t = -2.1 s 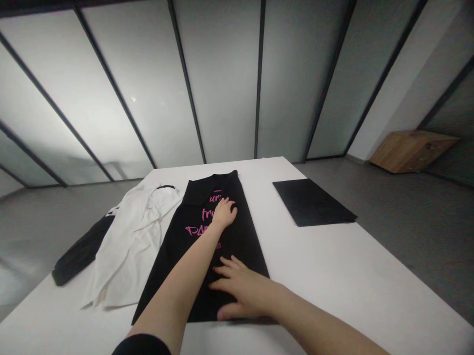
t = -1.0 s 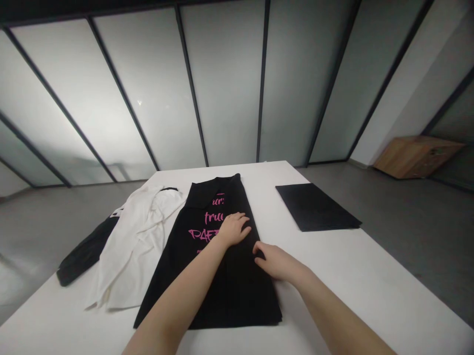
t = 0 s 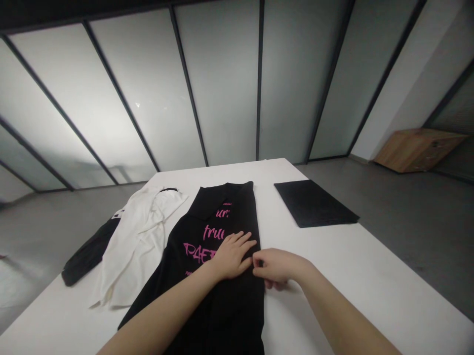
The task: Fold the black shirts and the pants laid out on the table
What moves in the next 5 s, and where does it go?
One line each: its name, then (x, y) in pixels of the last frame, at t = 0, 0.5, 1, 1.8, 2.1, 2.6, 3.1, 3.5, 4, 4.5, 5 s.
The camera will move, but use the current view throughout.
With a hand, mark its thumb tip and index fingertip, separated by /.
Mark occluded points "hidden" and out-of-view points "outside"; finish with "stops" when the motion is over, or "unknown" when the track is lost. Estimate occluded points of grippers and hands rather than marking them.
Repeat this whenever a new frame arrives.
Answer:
black T-shirt with pink lettering: (212, 252) (212, 252) (212, 262) stops
left hand: (252, 259)/(256, 244) (253, 218)/(253, 218) (261, 248)/(264, 242) (260, 255)/(259, 250) (260, 255)/(259, 247) stops
right hand: (256, 274)/(258, 277) (263, 283)/(256, 280) (262, 333)/(260, 336) (252, 221)/(249, 218) (257, 205)/(256, 200) (263, 208)/(258, 206) (257, 197)/(251, 194) (254, 195)/(252, 195) (247, 205)/(251, 202) stops

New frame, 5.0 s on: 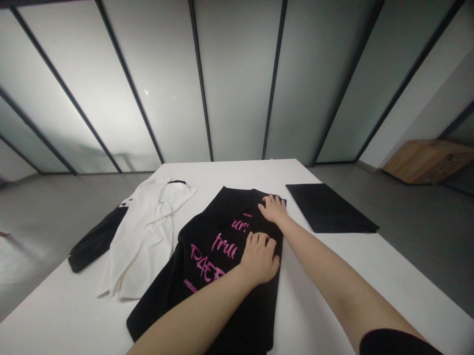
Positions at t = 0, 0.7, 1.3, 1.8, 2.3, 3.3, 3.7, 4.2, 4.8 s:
black T-shirt with pink lettering: (221, 258) (221, 259) (222, 261) (224, 239) (225, 227) (229, 211) (228, 204) (231, 214) (235, 219)
left hand: (277, 257)/(275, 247) (277, 258)/(274, 247) (279, 263)/(272, 240) (269, 220)/(260, 208) (251, 200)/(249, 192) (235, 213)/(230, 204) (234, 206)/(230, 198) (239, 228)/(236, 218) (231, 236)/(226, 227)
right hand: (260, 204)/(263, 201) (270, 199)/(276, 201) (270, 208)/(276, 210) (252, 188)/(255, 181) (250, 199)/(248, 190) (236, 208)/(239, 198) (239, 201)/(240, 192) (248, 221)/(247, 211) (248, 247)/(250, 230)

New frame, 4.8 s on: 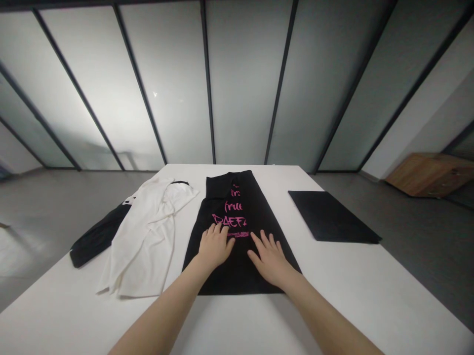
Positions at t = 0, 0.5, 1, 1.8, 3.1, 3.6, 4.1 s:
black T-shirt with pink lettering: (236, 222) (238, 222) (241, 223) (243, 222) (243, 223) (244, 229) (246, 235)
left hand: (232, 239)/(228, 230) (236, 240)/(234, 236) (215, 228)/(216, 224) (212, 228)/(214, 222) (212, 225)/(212, 221) (211, 223)/(211, 218) (211, 203)/(209, 205)
right hand: (249, 251)/(251, 234) (259, 253)/(259, 232) (268, 251)/(267, 230) (250, 259)/(244, 255) (211, 309)/(209, 306) (213, 348)/(220, 337) outside/(205, 353)

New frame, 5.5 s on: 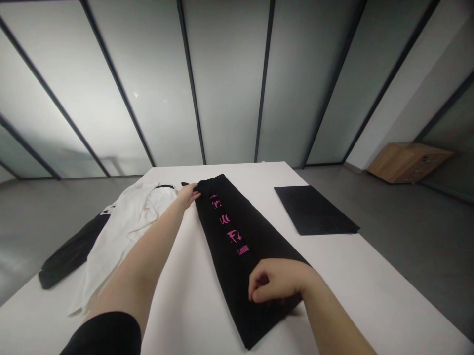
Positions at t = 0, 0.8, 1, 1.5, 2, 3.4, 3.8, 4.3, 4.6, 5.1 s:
black T-shirt with pink lettering: (237, 235) (240, 235) (240, 234) (239, 235) (228, 229) stops
left hand: (200, 185)/(199, 184) (217, 201)/(220, 201) (221, 203)/(222, 199) (230, 208)/(221, 199) (224, 205)/(220, 195) (221, 214)/(213, 206) (222, 218)/(218, 218) (227, 238)/(218, 225) (235, 279)/(226, 252) (243, 301)/(228, 256)
right hand: (257, 303)/(248, 304) (274, 285)/(265, 273) (268, 281)/(267, 274) (259, 264)/(260, 262) (225, 285)/(219, 271) (214, 303)/(211, 298) (221, 303)/(214, 301) (234, 287)/(225, 292) (240, 265)/(235, 267) (236, 259)/(232, 258)

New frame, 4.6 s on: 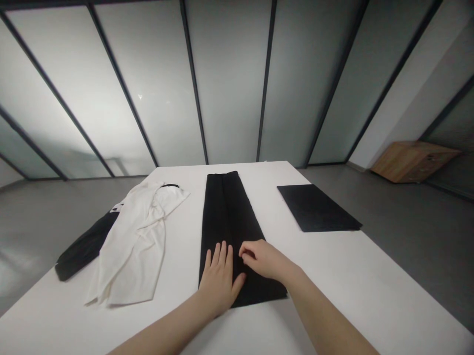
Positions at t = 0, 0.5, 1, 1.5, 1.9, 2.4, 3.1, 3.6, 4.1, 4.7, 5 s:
left hand: (241, 272)/(231, 247) (249, 292)/(234, 251) (228, 264)/(230, 258) (228, 260)/(235, 263) (234, 271)/(236, 262) (229, 271)/(235, 268) (234, 278)/(234, 275) (234, 279)/(233, 275) (240, 312)/(237, 273) (237, 310)/(231, 298) (234, 304)/(228, 301)
right hand: (246, 258)/(241, 260) (242, 253)/(238, 252) (245, 290)/(241, 284) (240, 307)/(238, 297) (255, 290)/(259, 283) (241, 309)/(244, 301) (243, 277)/(247, 281) (241, 278)/(245, 281) (244, 267)/(248, 271) (246, 251)/(241, 248) (243, 257)/(239, 253)

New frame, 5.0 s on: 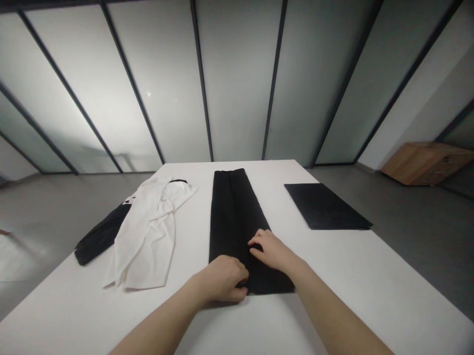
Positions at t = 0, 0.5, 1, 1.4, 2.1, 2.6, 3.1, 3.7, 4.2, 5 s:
black T-shirt with pink lettering: (238, 223) (236, 231) (236, 231) (236, 231) (236, 231) (236, 231) (238, 231) (238, 233) (239, 243) (239, 259)
left hand: (243, 293)/(238, 290) (245, 298)/(239, 293) (231, 252)/(230, 233) (224, 237)/(226, 229) (234, 216)/(229, 206) (234, 206)/(230, 202) (217, 229)/(212, 223) (216, 239)/(215, 237) (217, 231)/(215, 227) (216, 251)/(214, 244)
right hand: (252, 250)/(247, 247) (247, 264)/(242, 265) (255, 240)/(254, 231) (238, 266)/(230, 258) (228, 309)/(219, 288) (230, 297)/(222, 282) (262, 231)/(264, 221) (266, 242)/(261, 237) (263, 234)/(260, 224) (267, 258)/(263, 255)

